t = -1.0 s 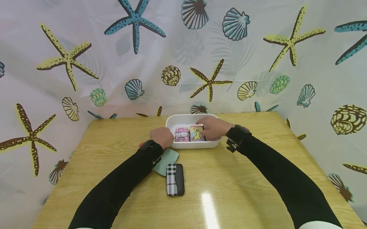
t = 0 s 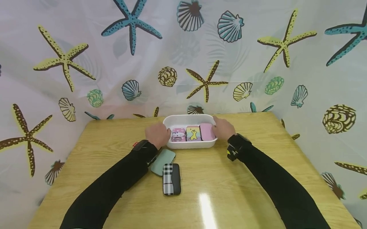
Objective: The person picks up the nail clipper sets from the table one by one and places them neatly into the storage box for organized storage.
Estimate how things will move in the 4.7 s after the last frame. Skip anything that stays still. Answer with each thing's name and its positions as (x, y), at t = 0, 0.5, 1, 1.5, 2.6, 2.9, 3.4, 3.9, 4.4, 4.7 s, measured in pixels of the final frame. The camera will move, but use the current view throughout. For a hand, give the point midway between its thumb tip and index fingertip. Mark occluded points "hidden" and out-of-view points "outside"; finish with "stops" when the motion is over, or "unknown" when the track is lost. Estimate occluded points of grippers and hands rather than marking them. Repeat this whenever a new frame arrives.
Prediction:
black and white plaid nail clipper case: (171, 179) (171, 179) (176, 182) (177, 163) (179, 130) (179, 133) stops
left hand: (168, 132) (186, 163) (180, 180) (183, 161) (184, 129) (184, 133) stops

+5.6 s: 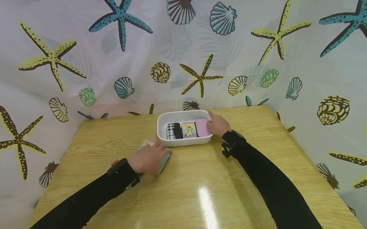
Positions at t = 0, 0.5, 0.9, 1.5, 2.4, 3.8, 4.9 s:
mint green nail clipper case: (162, 162) (163, 162) (164, 162) (174, 158) (197, 124) (206, 126) (203, 126)
left hand: (168, 160) (167, 158) (168, 160) (181, 155) (201, 124) (209, 127) (197, 121)

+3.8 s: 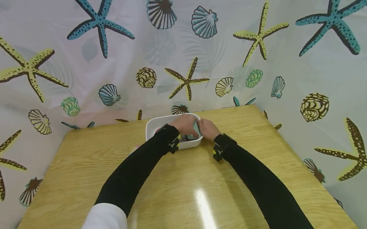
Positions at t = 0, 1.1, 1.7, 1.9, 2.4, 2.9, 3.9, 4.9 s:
black nail clipper case: hidden (118, 186) (118, 186) (118, 186) (118, 186) (119, 186) (142, 180) (153, 183)
left hand: (198, 130) (185, 124) (153, 147) (141, 160) (130, 173) (132, 174) (157, 168) (165, 178)

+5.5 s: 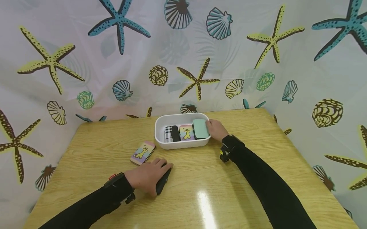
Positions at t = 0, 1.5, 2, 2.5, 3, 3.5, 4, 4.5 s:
black nail clipper case: (162, 179) (185, 131) stops
left hand: (168, 176) (191, 128) (193, 129) (194, 130) (194, 129) (181, 125) (156, 135) (151, 153)

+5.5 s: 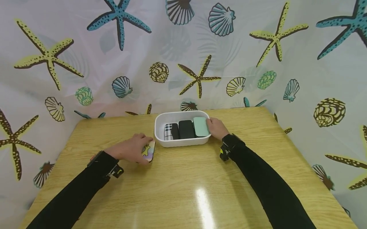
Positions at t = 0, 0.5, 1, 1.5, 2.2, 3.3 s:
pastel nail clipper case with yellow cartoon animal: (147, 151) (154, 140) (167, 126) (173, 129) (173, 129) (170, 127)
left hand: (155, 149) (162, 140) (172, 126) (177, 128) (178, 129) (157, 120)

